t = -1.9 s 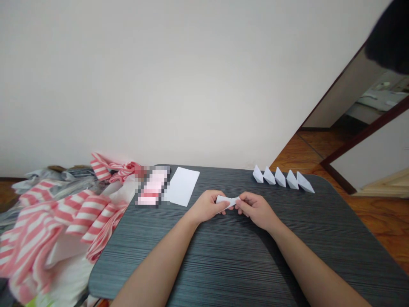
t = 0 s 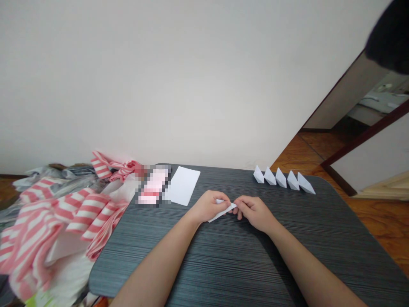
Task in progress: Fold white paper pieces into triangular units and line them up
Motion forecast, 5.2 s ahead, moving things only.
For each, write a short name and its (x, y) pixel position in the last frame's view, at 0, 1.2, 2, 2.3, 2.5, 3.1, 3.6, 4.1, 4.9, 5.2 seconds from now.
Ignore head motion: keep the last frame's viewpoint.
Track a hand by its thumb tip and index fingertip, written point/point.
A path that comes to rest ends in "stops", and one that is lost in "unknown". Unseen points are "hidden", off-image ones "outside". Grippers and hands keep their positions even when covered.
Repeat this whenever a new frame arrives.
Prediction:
folded white paper: (222, 210) (221, 214) (222, 214) (223, 208) (224, 206) (234, 195) (233, 197) (232, 197) (230, 200) (230, 200)
left hand: (230, 204)/(232, 208) (231, 204)/(231, 209) (230, 203)/(231, 210) (219, 186)/(226, 193) (228, 200)/(232, 197) (228, 201)/(230, 206) (230, 201)/(233, 198) (227, 199)/(231, 199) (232, 206)/(233, 205) (232, 204)/(233, 207)
right hand: (237, 202)/(234, 211) (235, 207)/(236, 215) (236, 205)/(236, 211) (239, 201)/(240, 208) (239, 200)/(242, 208) (251, 190)/(241, 198) (241, 198)/(240, 192) (242, 200)/(246, 196) (240, 200)/(239, 203) (242, 200)/(240, 206)

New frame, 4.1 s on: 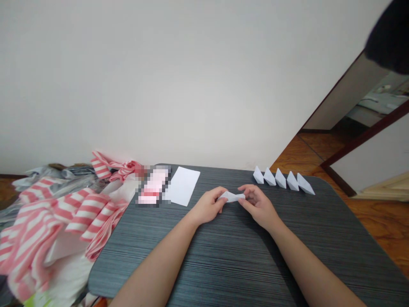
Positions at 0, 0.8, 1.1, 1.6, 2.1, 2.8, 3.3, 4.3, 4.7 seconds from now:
left hand: (227, 199)/(231, 199) (232, 206)/(233, 206) (232, 205)/(233, 207) (229, 200)/(232, 204) (227, 198)/(231, 201) (230, 201)/(233, 203) (231, 201)/(233, 203) (230, 201)/(231, 195) (230, 201)/(232, 197)
right hand: (242, 200)/(246, 197) (240, 201)/(239, 203) (242, 200)/(240, 206) (243, 199)/(241, 195) (241, 201)/(234, 196) (241, 199)/(236, 203) stops

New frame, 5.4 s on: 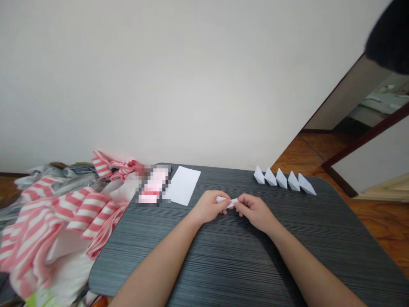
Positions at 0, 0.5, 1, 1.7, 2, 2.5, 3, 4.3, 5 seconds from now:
left hand: (231, 201)/(232, 205) (231, 201)/(233, 205) (229, 200)/(232, 204) (231, 201)/(232, 204) (231, 203)/(233, 206) (231, 203)/(233, 206) (231, 203)/(233, 206) (231, 200)/(232, 205) (227, 195)/(227, 191)
right hand: (236, 204)/(237, 209) (237, 203)/(236, 208) (239, 204)/(233, 205) (240, 203)/(233, 201) (237, 205)/(236, 213) (237, 205)/(236, 212) (236, 206)/(237, 213) (238, 205)/(238, 211) (244, 197)/(244, 203)

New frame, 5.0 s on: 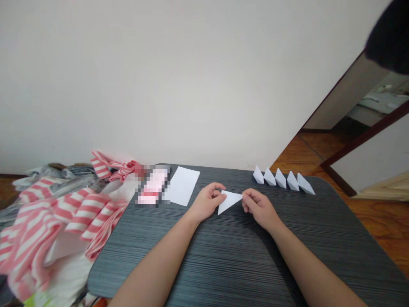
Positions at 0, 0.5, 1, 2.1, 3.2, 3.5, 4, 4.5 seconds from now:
folded white paper: (228, 200) (233, 203) (233, 204) (232, 202) (229, 200) (230, 199) (231, 202) (234, 208)
left hand: (226, 195)/(226, 191) (230, 200)/(232, 194) (238, 213)/(236, 199) (229, 201)/(232, 189) (232, 204)/(231, 198) (232, 203)/(232, 203) (233, 206)/(232, 209) (235, 211)/(232, 214)
right hand: (244, 196)/(244, 202) (240, 199)/(239, 205) (236, 202)/(236, 204) (241, 200)/(232, 194) (238, 202)/(236, 207) stops

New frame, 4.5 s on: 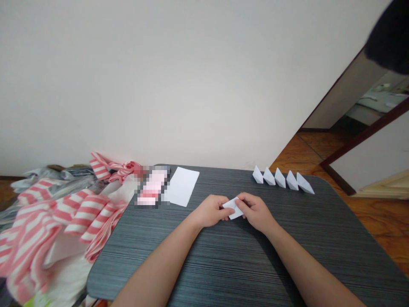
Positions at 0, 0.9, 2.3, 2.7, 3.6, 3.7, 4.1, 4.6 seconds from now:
folded white paper: (233, 208) (233, 206) (230, 200) (231, 200) (229, 205) (229, 206) (228, 211) (229, 206)
left hand: (234, 211)/(232, 215) (233, 203)/(231, 213) (232, 202)/(232, 206) (228, 196)/(231, 209) (230, 199)/(231, 206) stops
right hand: (237, 201)/(235, 206) (237, 202)/(236, 209) (238, 200)/(238, 210) (237, 199)/(237, 209) (237, 203)/(238, 213) (236, 204)/(237, 213) (234, 206)/(236, 215) (237, 203)/(237, 212)

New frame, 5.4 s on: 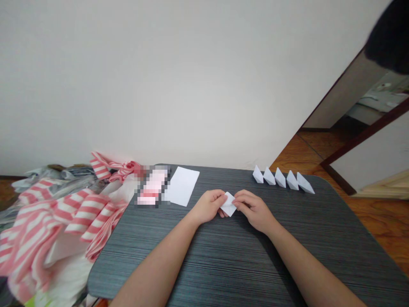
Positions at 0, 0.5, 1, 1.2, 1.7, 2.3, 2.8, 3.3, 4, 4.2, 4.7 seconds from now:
folded white paper: (229, 204) (232, 203) (232, 203) (233, 203) (234, 201) (235, 200) (238, 200) (236, 200) (234, 203) stops
left hand: (229, 197)/(230, 205) (234, 206)/(235, 205) (234, 208)/(235, 206) (235, 211)/(236, 206) (234, 211)/(235, 195) (231, 200)/(232, 206) (233, 204)/(235, 207) (231, 200)/(232, 207) (231, 201)/(232, 208) stops
right hand: (237, 203)/(233, 206) (239, 200)/(237, 203) (239, 199)/(238, 201) (240, 198)/(239, 201) (242, 196)/(241, 199) (244, 196)/(242, 199) (244, 194)/(243, 197) (244, 195)/(242, 199) (241, 198)/(240, 201) (241, 198)/(239, 195) (240, 197)/(241, 209)

